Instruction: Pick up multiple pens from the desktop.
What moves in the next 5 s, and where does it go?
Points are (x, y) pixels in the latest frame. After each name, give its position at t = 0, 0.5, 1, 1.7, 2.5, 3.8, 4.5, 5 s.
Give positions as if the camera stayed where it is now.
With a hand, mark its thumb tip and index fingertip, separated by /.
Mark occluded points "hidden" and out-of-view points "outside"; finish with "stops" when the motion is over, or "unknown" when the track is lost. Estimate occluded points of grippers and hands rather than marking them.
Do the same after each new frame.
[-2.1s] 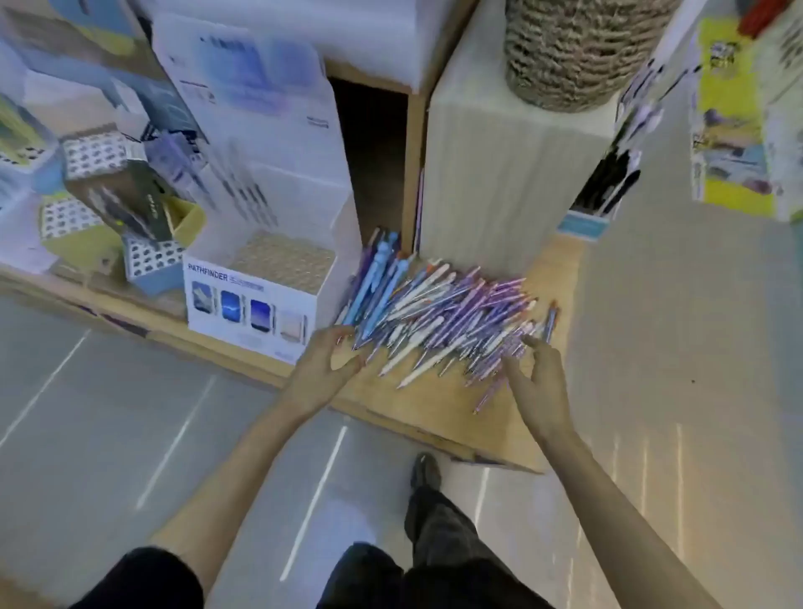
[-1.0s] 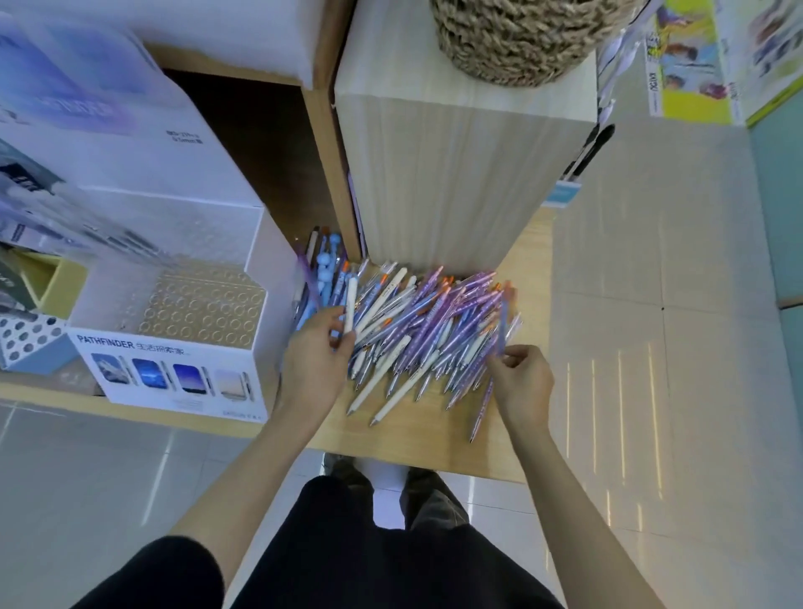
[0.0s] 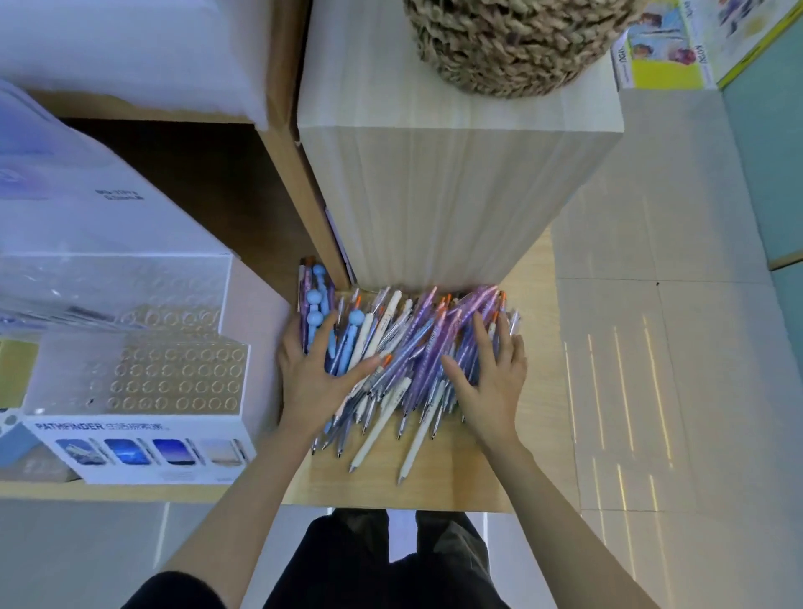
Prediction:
pile of assorted pens: (412, 358) (406, 362) (439, 363) (444, 363) (434, 367) (390, 371) (415, 361) (409, 364)
bunch of mostly blue pens: (329, 326) (343, 340) (316, 361) (316, 361) (316, 361) (318, 354) (311, 363) (311, 363)
left hand: (376, 356)/(333, 306) (395, 368)/(351, 322) (437, 359)/(416, 355) (431, 341)/(424, 326) (416, 361)/(386, 344) (341, 375)/(296, 339) (424, 402)/(377, 334) (421, 365)/(371, 311)
right hand: (446, 355)/(478, 312) (424, 369)/(460, 324) (488, 374)/(529, 336) (492, 371)/(510, 336) (482, 380)/(516, 358) (387, 337)/(424, 292) (501, 376)/(518, 357) (476, 354)/(482, 337)

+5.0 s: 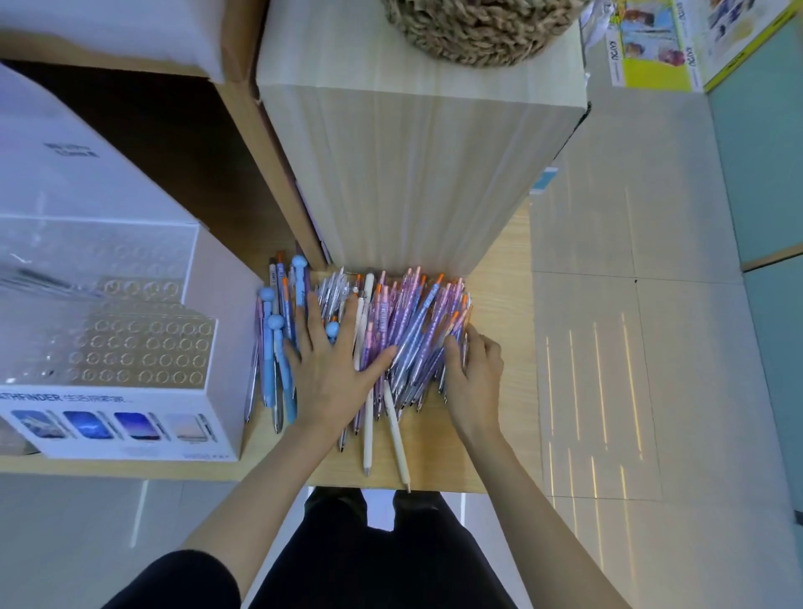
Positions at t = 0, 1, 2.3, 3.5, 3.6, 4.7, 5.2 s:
pile of assorted pens: (383, 345) (363, 368) (329, 361) (333, 361) (322, 368) (357, 342) (362, 369)
bunch of mostly blue pens: (282, 342) (282, 342) (293, 326) (284, 330) (279, 333) (295, 340) (284, 359)
left hand: (393, 345)/(346, 291) (382, 413)/(347, 420) (325, 336)/(293, 316) (317, 344)/(308, 360) (306, 345)/(304, 352) (323, 345)/(289, 332) (298, 351)/(288, 361)
right hand: (449, 336)/(456, 321) (417, 380)/(456, 338) (392, 321)/(418, 306) (303, 429)/(330, 436) (316, 421)/(327, 435) (357, 351)/(382, 331) (355, 350)/(379, 330)

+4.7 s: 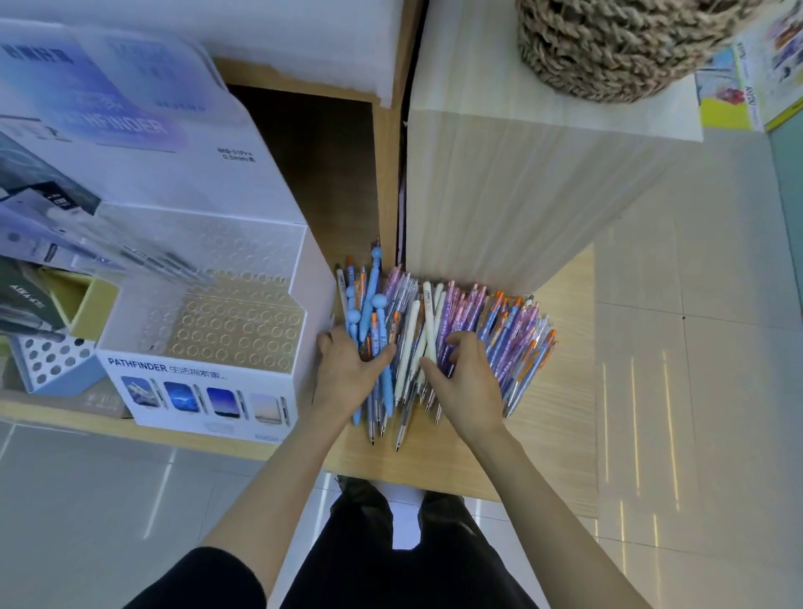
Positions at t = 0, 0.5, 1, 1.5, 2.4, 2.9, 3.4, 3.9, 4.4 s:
bunch of mostly blue pens: (364, 339) (355, 355) (347, 351) (343, 350) (350, 374) (354, 373) (338, 373) (337, 379) (338, 392)
white pen: hidden hidden hidden (423, 336) (417, 352) (444, 355) (470, 344) (471, 320) (409, 354)
white pen: hidden hidden (429, 322) (437, 315) (431, 329) (465, 334) (487, 329) (487, 315) (423, 336)
left hand: (391, 346)/(358, 332) (367, 349)/(360, 357) (354, 357)/(351, 363) (353, 358)/(350, 360) (367, 384)/(369, 376) (370, 389)/(366, 383) (366, 362)/(363, 363) (369, 375)/(375, 368) (376, 395)/(379, 380)
right hand: (424, 355)/(447, 338) (423, 353)/(444, 337) (422, 325)/(457, 310) (424, 324)/(433, 323) (396, 309)/(401, 331) (420, 309)/(416, 317) (443, 312)/(462, 332) (447, 313)/(449, 323) (373, 325)/(389, 354)

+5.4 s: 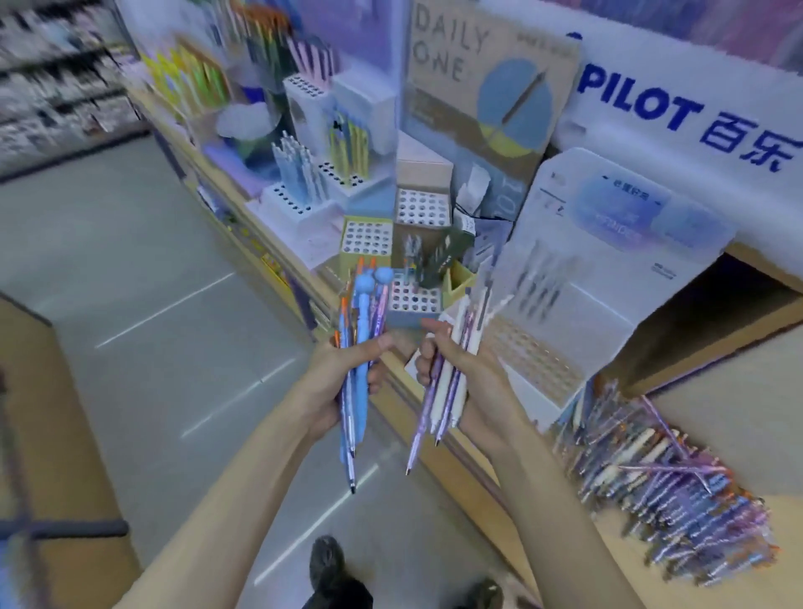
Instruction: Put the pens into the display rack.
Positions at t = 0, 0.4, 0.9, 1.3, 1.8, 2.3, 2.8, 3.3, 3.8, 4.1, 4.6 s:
bunch of mostly blue pens: (359, 358) (212, 306) (179, 162) (213, 99) (258, 61) (299, 73) (331, 126) (329, 121) (320, 116) (314, 113) (315, 113)
white pen: (445, 364) (296, 280) (239, 171) (237, 130) (264, 97) (313, 100) (339, 136) (418, 154) (405, 162) (404, 167) (412, 148)
white pen: (469, 358) (309, 277) (248, 163) (245, 123) (289, 151) (322, 106) (348, 141) (428, 162) (419, 158) (420, 164) (433, 150)
purple patterned pen: (424, 421) (272, 338) (234, 214) (229, 158) (250, 179) (274, 179) (301, 179) hidden hidden hidden hidden
purple patterned pen: (454, 383) hidden hidden hidden hidden hidden hidden (425, 160) hidden hidden hidden
left hand: (403, 350)/(384, 340) (237, 291)/(238, 296) (211, 157)/(205, 161) (239, 102)/(225, 97) (276, 57)/(274, 54) (322, 77)/(312, 68) (346, 130)/(345, 126) (346, 112)/(345, 125) (337, 107)/(338, 118) (331, 105)/(335, 113) (331, 103)/(339, 113)
right hand: (433, 335)/(418, 326) (286, 248)/(282, 263) (221, 147)/(225, 170) (226, 108)/(226, 135) (278, 135)/(275, 157) (307, 109)/(300, 109) (333, 139)/(324, 146) (421, 155)/(406, 161) (412, 163)/(399, 162) (412, 166)/(406, 168) (414, 143)/(423, 147)

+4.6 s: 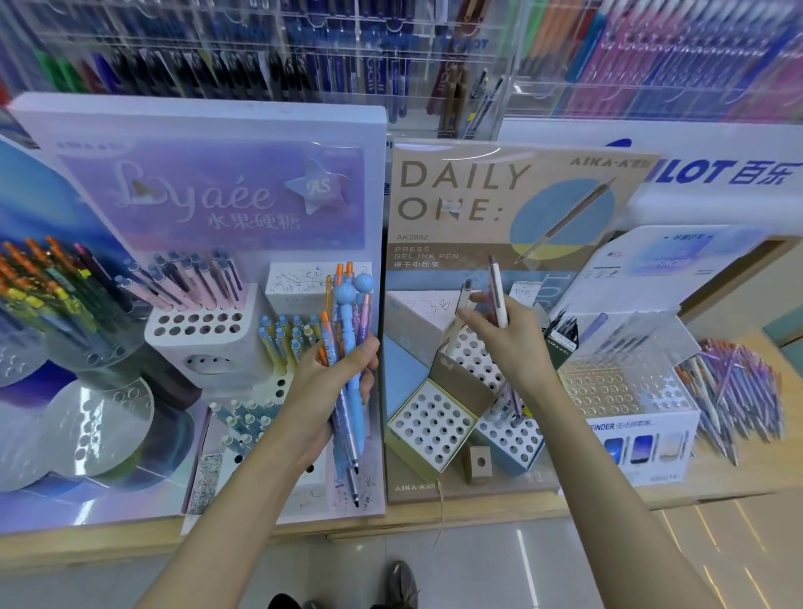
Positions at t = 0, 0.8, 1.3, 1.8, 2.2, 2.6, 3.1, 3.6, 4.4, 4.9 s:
bunch of mostly blue pens: (348, 370) (357, 370) (368, 349) (357, 307) (341, 289) (383, 319) (379, 343) (379, 348) (371, 349) (371, 354)
white pen: (499, 301) (491, 309) (484, 319) (428, 345) (424, 333) (435, 374) (496, 313) (469, 318) stops
purple patterned pen: hidden hidden hidden hidden (511, 382) (464, 326) (537, 302) (498, 310) (514, 298) (544, 295)
left hand: (377, 345)/(375, 344) (389, 348)/(387, 348) (406, 337)/(393, 335) (407, 298)/(389, 298) (387, 279)/(375, 279) (428, 311)/(418, 306) (412, 334)/(403, 333) (406, 336)/(401, 336) (402, 342)/(398, 337) (407, 345)/(402, 334)
right hand: (462, 305)/(469, 301) (460, 316)/(464, 323) (460, 318)/(468, 337) (422, 359)/(418, 387) (480, 386)/(477, 397) (420, 342)/(440, 357) (507, 303)/(513, 318) (477, 314)/(499, 328) (475, 305)/(477, 284) (509, 268)/(496, 272)

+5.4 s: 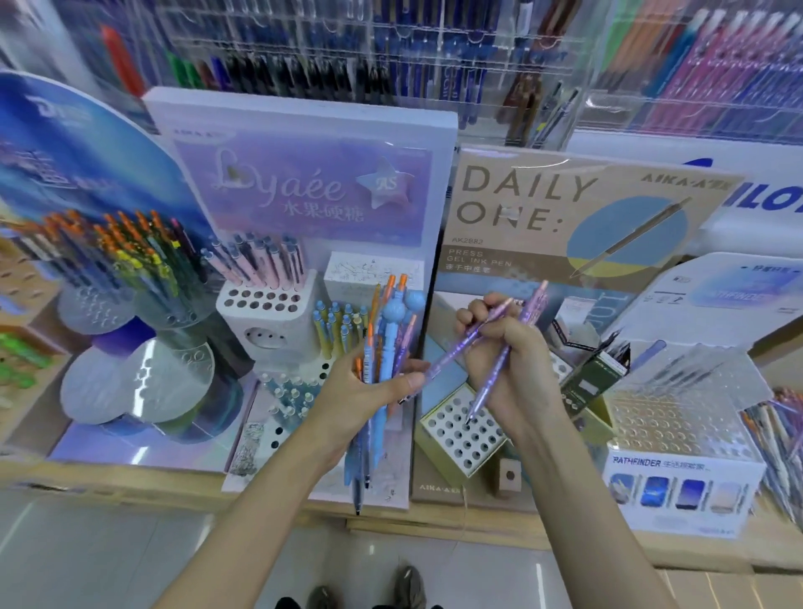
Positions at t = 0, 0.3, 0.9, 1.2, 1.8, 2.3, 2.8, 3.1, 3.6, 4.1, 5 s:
bunch of mostly blue pens: (376, 383) (324, 386) (101, 403) (45, 395) (22, 365) outside outside (12, 348) (7, 345) outside outside
purple patterned pen: (467, 342) (404, 345) (158, 347) (108, 351) (104, 337) (103, 348) (80, 341) stops
purple patterned pen: (508, 349) (455, 349) (215, 338) (173, 352) (149, 331) (127, 351) (122, 322) (115, 325) (123, 334) (126, 336) (123, 343)
left hand: (420, 381)/(413, 363) (366, 382)/(356, 374) (147, 399)/(118, 400) (83, 387)/(85, 371) (65, 353)/(41, 353) (36, 344)/(24, 347) (5, 328)/(22, 333) (39, 339)/(37, 333) (30, 328)/(35, 324) (13, 323)/(17, 322) outside
right hand: (472, 331)/(483, 307) (423, 315)/(413, 319) (173, 316)/(178, 331) (147, 334)/(140, 333) (130, 327)/(114, 331) (99, 350)/(114, 352) (101, 320)/(124, 334) (123, 312)/(110, 320) (128, 326)/(125, 331) (120, 328)/(136, 339) (127, 345)/(128, 345)

